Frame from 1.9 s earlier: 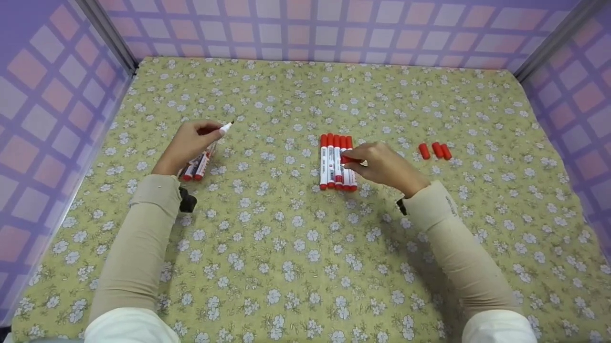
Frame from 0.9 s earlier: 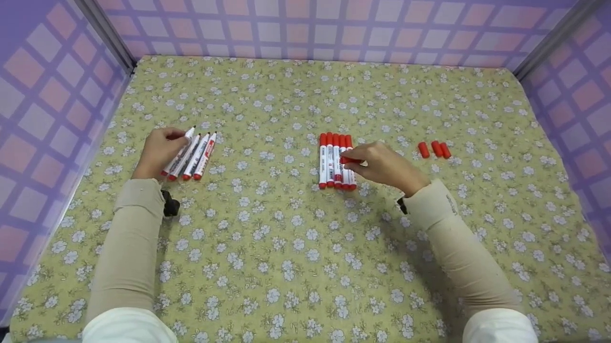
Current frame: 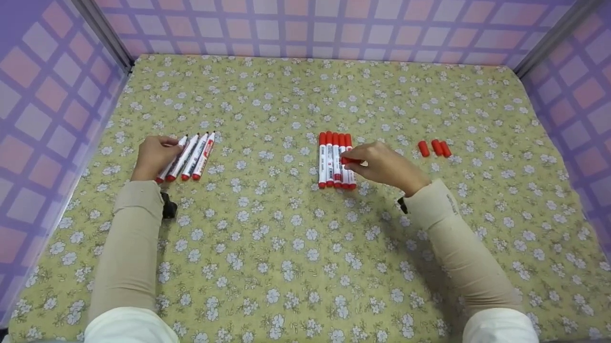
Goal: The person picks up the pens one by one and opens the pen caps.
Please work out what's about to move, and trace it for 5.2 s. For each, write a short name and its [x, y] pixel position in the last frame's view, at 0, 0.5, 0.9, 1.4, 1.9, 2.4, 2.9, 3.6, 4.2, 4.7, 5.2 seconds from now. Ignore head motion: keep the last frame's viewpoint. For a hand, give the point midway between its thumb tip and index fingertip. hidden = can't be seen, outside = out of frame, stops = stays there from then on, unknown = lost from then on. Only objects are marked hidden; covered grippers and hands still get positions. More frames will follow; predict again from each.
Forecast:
red pen cap: [349, 160] [352, 160] [353, 161] [357, 157] [371, 146] [389, 136] [411, 128] [440, 129] [453, 138] [455, 143] [455, 146]
left hand: [180, 142] [181, 141] [180, 140] [177, 136] [189, 126] [220, 125] [256, 132] [289, 143] [304, 149] [310, 148] [316, 146]
right hand: [340, 161] [342, 160] [343, 161] [346, 157] [359, 147] [379, 134] [404, 126] [435, 125] [447, 133] [450, 140] [450, 142]

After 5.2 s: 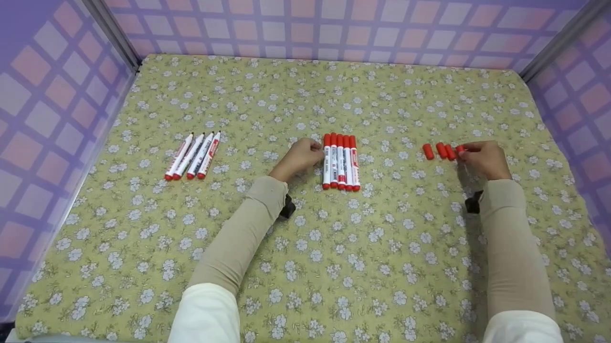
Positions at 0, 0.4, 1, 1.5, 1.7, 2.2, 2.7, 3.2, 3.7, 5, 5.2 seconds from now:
white marker pen with red end: [327, 165] [327, 165] [327, 166] [326, 165] [325, 166] [321, 168] [318, 167] [317, 166] [312, 164] [322, 153] [323, 153]
red pen cap: [327, 139] [327, 139] [326, 140] [326, 140] [326, 140] [326, 142] [327, 141] [327, 139] [331, 140] [348, 154] [348, 154]
left hand: [320, 147] [322, 148] [324, 152] [323, 153] [323, 153] [322, 154] [321, 151] [320, 149] [322, 147] [336, 154] [337, 154]
right hand: [455, 145] [454, 147] [453, 146] [453, 145] [454, 145] [455, 145] [454, 145] [454, 140] [445, 134] [372, 144] [360, 145]

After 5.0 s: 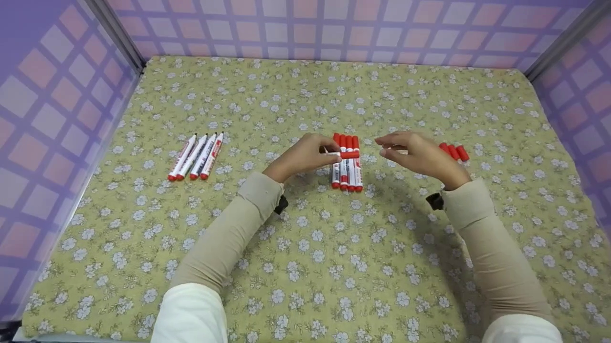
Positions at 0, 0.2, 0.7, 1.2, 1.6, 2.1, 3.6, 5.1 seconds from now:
white marker pen with red end: [325, 153] [325, 153] [326, 153] [325, 154] [326, 157] [327, 159] [289, 143] [209, 131]
left hand: [338, 155] [339, 155] [344, 153] [342, 153] [342, 157] [342, 158] [296, 138] [217, 124]
right hand: [374, 144] [363, 146] [347, 155] [343, 156] [342, 158] [343, 160] [349, 159] [350, 160]

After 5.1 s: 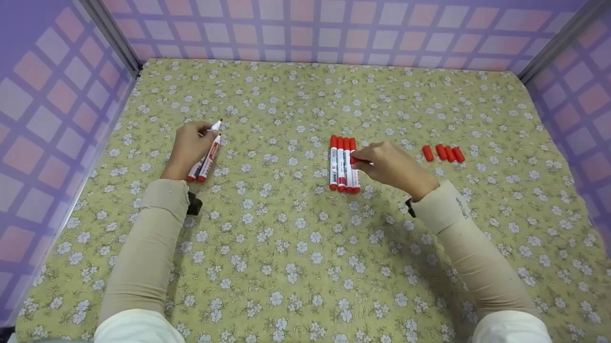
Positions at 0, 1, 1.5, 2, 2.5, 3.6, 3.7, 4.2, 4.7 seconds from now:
white marker pen with red end: [206, 133] [180, 142] [179, 146] [178, 151] [179, 151] [174, 159] stops
red pen cap: [356, 160] [357, 162] [358, 163] [358, 164] [361, 164] [387, 140] [391, 140] [415, 138] [434, 137]
left hand: [214, 126] [181, 135] [177, 140] [177, 141] [176, 141] [218, 130] [227, 131] [268, 142] [300, 153]
right hand: [348, 161] [348, 163] [349, 164] [350, 166] [352, 165] [378, 139] [382, 138] [407, 133] [426, 132]

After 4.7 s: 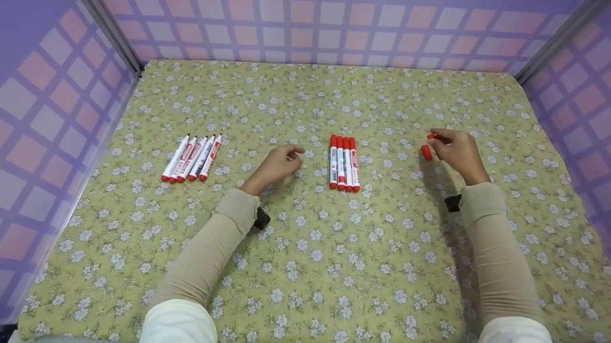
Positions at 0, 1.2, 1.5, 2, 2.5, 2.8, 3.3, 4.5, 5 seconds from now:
red pen cap: [432, 136] [460, 142] [460, 146] [462, 149] [461, 152] stops
white marker pen with red end: [333, 166] [333, 166] [333, 166] [333, 165] [332, 165] [331, 166] [330, 167] [322, 161] [319, 158]
left hand: [300, 152] [329, 155] [330, 154] [331, 154] [331, 154] [332, 156] [334, 156] [327, 144] [331, 141]
right hand: [425, 132] [454, 137] [456, 141] [458, 145] [456, 146] [456, 145] [456, 144] [455, 134] [431, 130]

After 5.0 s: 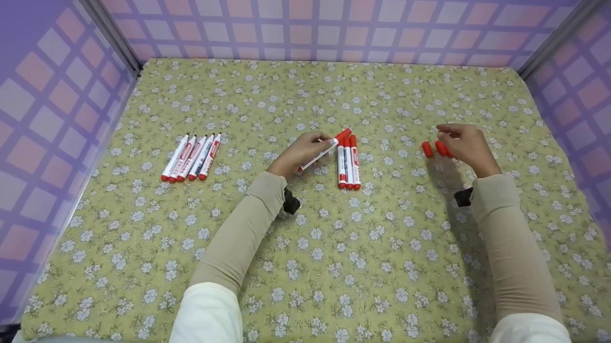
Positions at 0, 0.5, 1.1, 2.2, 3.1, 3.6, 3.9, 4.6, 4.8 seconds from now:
red pen cap: [343, 135] [346, 141] [351, 148] [352, 155] [350, 157] [349, 156] [350, 155] [355, 150] [357, 150]
left hand: [331, 139] [332, 143] [338, 149] [340, 155] [341, 156] [340, 153] [340, 152] [328, 149] [320, 144]
right hand: [432, 127] [398, 130] [359, 144] [342, 155] [339, 155] [340, 152] [341, 152] [346, 150] [347, 149]

